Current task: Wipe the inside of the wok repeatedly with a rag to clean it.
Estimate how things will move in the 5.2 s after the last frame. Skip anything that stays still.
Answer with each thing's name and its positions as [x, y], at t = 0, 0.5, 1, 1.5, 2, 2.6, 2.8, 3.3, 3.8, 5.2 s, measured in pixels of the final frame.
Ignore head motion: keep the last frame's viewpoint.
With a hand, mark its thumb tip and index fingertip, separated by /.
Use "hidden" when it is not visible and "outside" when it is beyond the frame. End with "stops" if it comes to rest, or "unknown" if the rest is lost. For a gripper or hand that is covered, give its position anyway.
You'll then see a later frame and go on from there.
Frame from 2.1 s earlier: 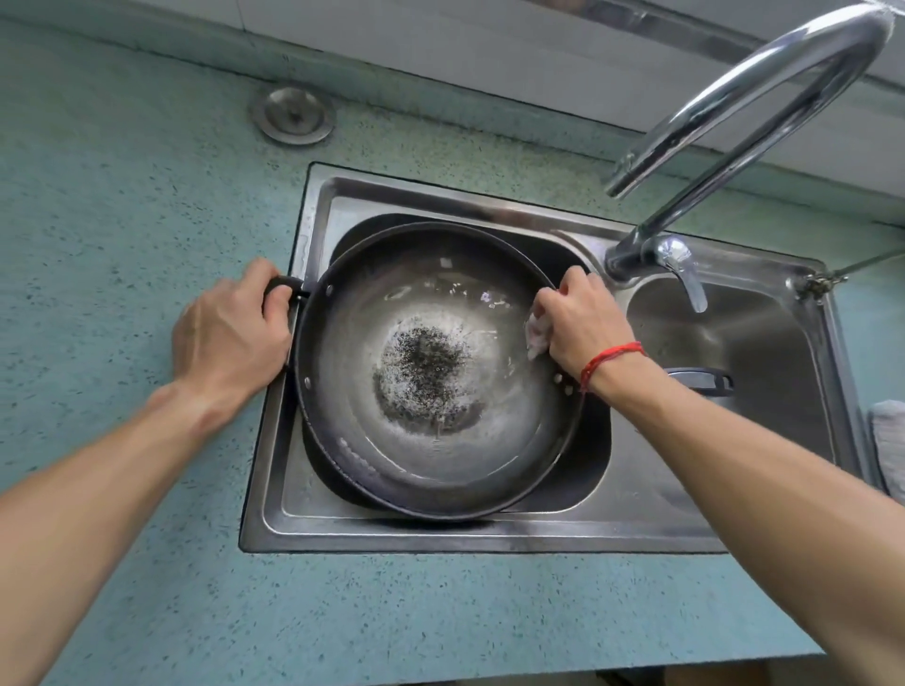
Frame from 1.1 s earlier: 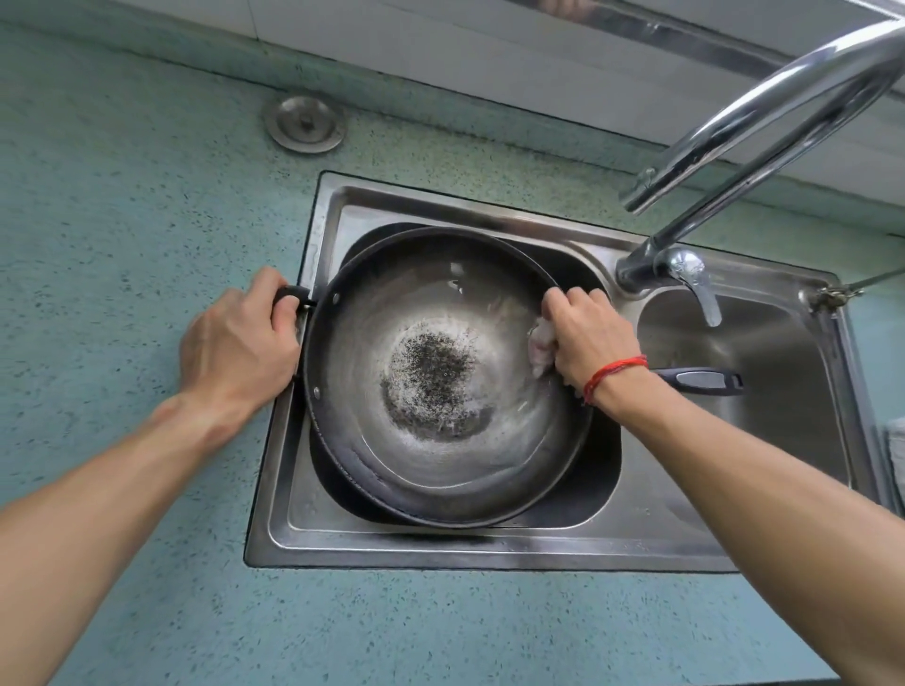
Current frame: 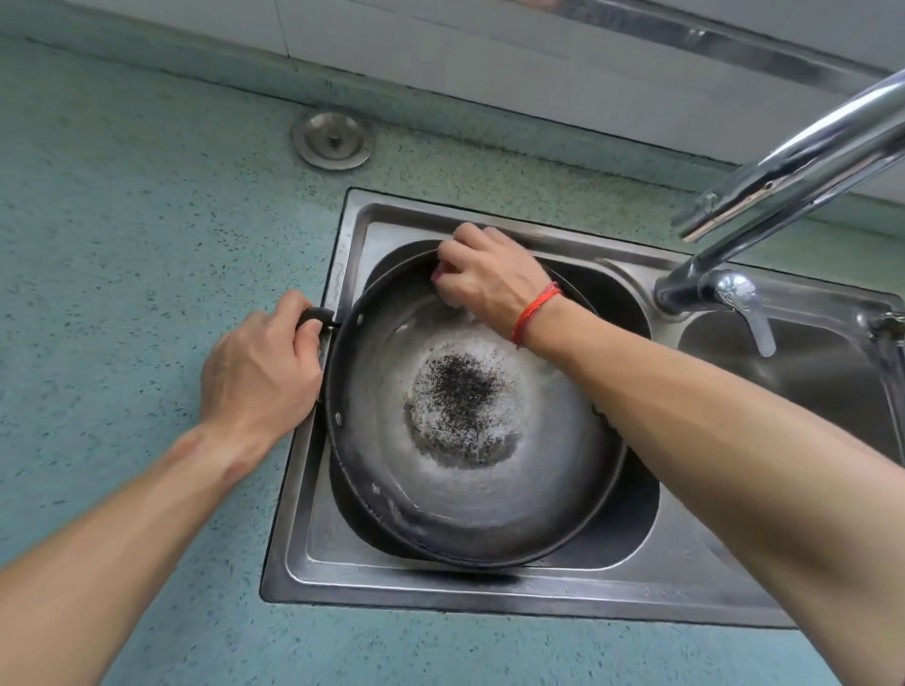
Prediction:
pink and white rag: [441, 272] [572, 397] [441, 514] [371, 335] [520, 352] [429, 475] [395, 401] [502, 379] [441, 429] [570, 385]
left hand: [312, 316]/[307, 323] [308, 314]/[300, 321] [308, 313]/[298, 322] [310, 316]/[301, 325] [309, 316]/[302, 327] [309, 316]/[300, 327] [310, 316]/[301, 328] [311, 317]/[302, 329] [310, 316]/[299, 327] [370, 325]/[331, 280]
right hand: [456, 276]/[464, 288] [572, 366]/[573, 359] [424, 529]/[444, 502] [379, 346]/[376, 327] [539, 342]/[542, 338] [450, 471]/[431, 468] [411, 395]/[397, 394] [519, 370]/[509, 362] [458, 433]/[445, 426] [570, 397]/[582, 367]

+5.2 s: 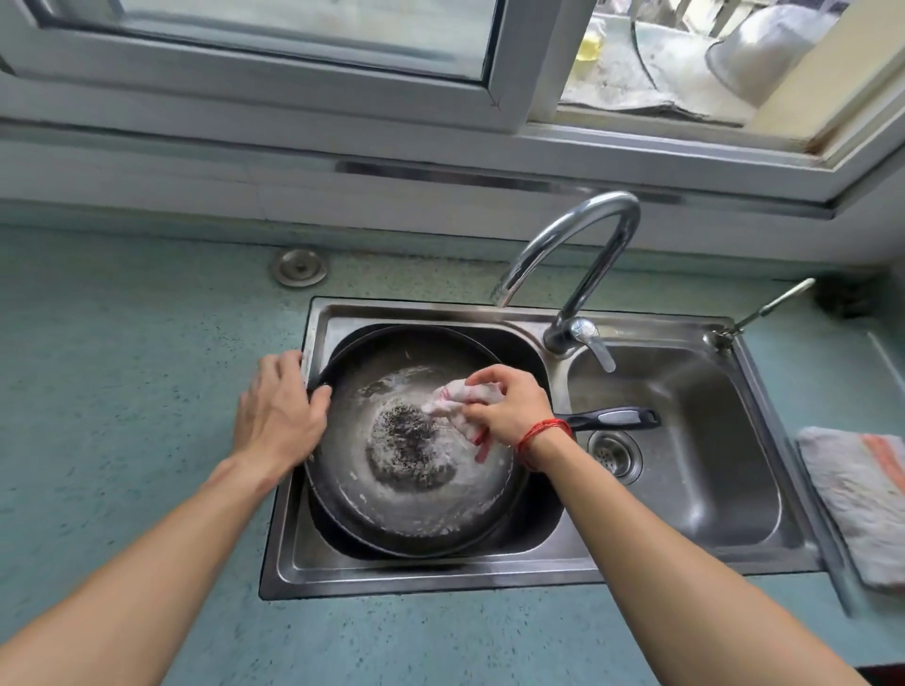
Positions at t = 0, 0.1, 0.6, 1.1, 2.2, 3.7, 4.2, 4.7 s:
pink and white rag: [461, 405] [461, 401] [470, 387] [463, 400] [442, 451] [434, 455] [429, 436] [435, 435]
left hand: [326, 384]/[299, 358] [358, 385]/[336, 352] [475, 452]/[461, 334] [444, 405]/[436, 389] [439, 456]/[430, 421] [420, 471]/[420, 442] [421, 464]/[417, 458] [441, 459]/[434, 458]
right hand: [462, 413]/[468, 392] [459, 409]/[469, 389] [469, 412]/[470, 380] [462, 412]/[467, 376] [440, 473]/[445, 461] [430, 482]/[448, 461] [431, 445]/[437, 438] [446, 427]/[451, 419]

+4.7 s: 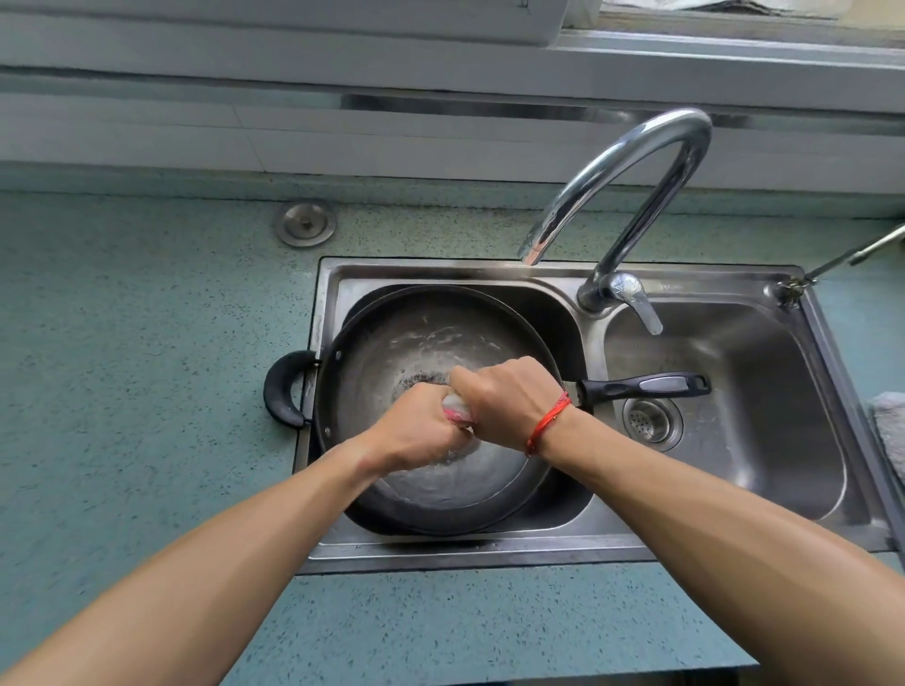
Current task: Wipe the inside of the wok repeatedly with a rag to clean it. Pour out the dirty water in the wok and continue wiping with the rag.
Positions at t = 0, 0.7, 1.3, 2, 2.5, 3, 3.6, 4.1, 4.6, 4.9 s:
dark metal wok: [438, 409] [438, 409] [438, 409] [441, 409] [441, 407] [452, 353] [461, 301] [464, 250] [459, 228] [447, 219]
pink and white rag: [457, 410] [458, 423] [325, 368] [254, 365] [250, 365] [241, 311] [243, 294] [232, 269] [224, 259] [213, 255]
left hand: [463, 436]/[456, 437] [462, 444]/[449, 442] [328, 396]/[331, 391] [284, 387]/[269, 394] [285, 392]/[265, 397] [283, 351]/[273, 350] [287, 328]/[261, 323] [285, 296]/[257, 265] [277, 278]/[238, 253] [266, 272]/[225, 251]
right hand: [469, 401]/[474, 392] [489, 418]/[471, 376] [609, 382]/[615, 355] [632, 381]/[638, 393] [614, 375]/[622, 383] [647, 333]/[652, 342] [666, 295]/[677, 302] [687, 264]/[693, 266] [682, 257]/[681, 249] [666, 253]/[667, 244]

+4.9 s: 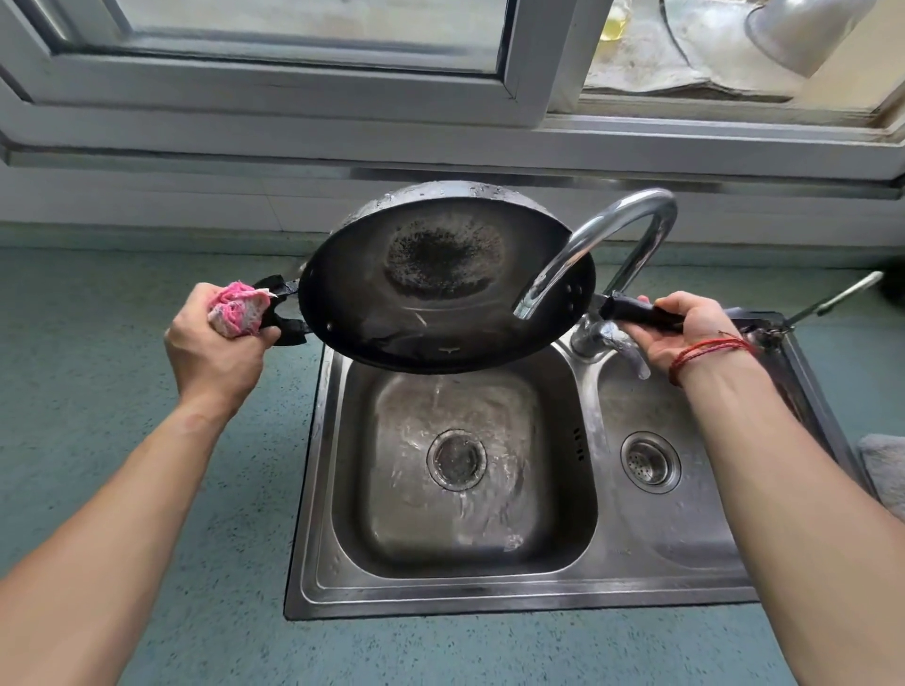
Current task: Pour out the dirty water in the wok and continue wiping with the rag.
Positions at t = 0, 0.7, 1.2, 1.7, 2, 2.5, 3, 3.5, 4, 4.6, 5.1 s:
dark metal wok: [447, 277] [443, 291] [446, 374] [457, 447] [452, 446] [451, 453] [450, 479] stops
pink and white rag: [238, 310] [241, 324] [248, 361] [273, 405] [273, 403] [273, 403] [352, 385] [408, 399] [444, 394] [467, 368] [466, 416]
left hand: [284, 325]/[248, 306] [282, 338]/[250, 319] [290, 386]/[270, 382] [306, 421]/[288, 431] [306, 420]/[288, 425] [304, 420]/[283, 423] [402, 421]/[364, 395] [459, 424]/[419, 399] [350, 334]/[404, 355] [275, 319]/[341, 334] [339, 333]/[393, 368]
right hand: [647, 305]/[647, 297] [635, 321]/[638, 308] [633, 358]/[631, 360] [629, 430]/[630, 429] [622, 432]/[623, 430] [623, 433]/[621, 439] [516, 392]/[510, 397] [445, 389]/[443, 404] [522, 384]/[521, 393] [639, 332]/[598, 325] [587, 322]/[562, 319]

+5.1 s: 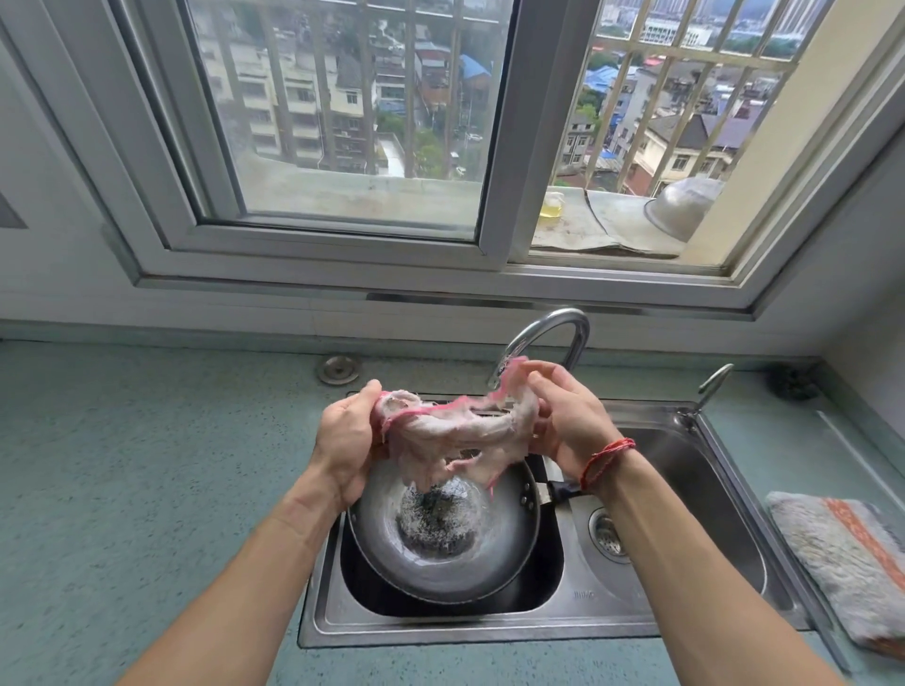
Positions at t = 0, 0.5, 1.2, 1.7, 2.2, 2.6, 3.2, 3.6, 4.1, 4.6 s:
pink and white rag: [457, 434] [470, 455] [464, 455] [470, 463] [469, 468] [481, 470] [468, 445] [464, 447] [465, 455] [440, 467]
left hand: [381, 382]/[411, 406] [429, 460]/[427, 458] [377, 402]/[402, 407] [417, 471]/[415, 410] [430, 453]/[427, 446] [422, 486]/[426, 467] [432, 415]/[429, 434] [422, 425]/[433, 418] [449, 432]/[481, 421] [429, 458]/[431, 449]
right hand: [526, 376]/[511, 374] [521, 411]/[514, 386] [531, 403]/[521, 399] [527, 436]/[524, 415] [527, 476]/[514, 444] [528, 485]/[520, 447] [527, 416]/[510, 414] [516, 433]/[508, 422] [468, 425]/[452, 434] [455, 451]/[441, 442]

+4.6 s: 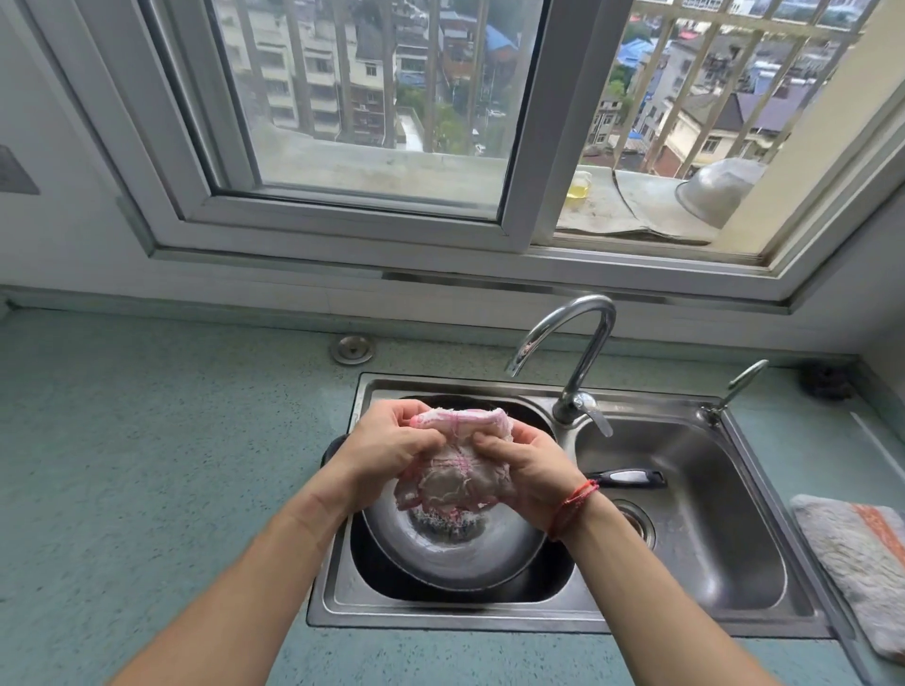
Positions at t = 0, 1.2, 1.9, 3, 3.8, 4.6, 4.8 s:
dark metal wok: [455, 498] [453, 481] stops
pink and white rag: [455, 457] hidden [443, 472] [427, 456] [399, 496] [415, 546] [383, 497]
left hand: [445, 447]/[447, 437] [339, 442]/[324, 431] [346, 436]/[344, 438] stops
right hand: [471, 441]/[457, 430] [434, 514]/[443, 487] [439, 493]/[423, 475] [434, 471]/[427, 465] [412, 507]/[404, 505] [437, 553]/[420, 555] [400, 502]/[388, 502]

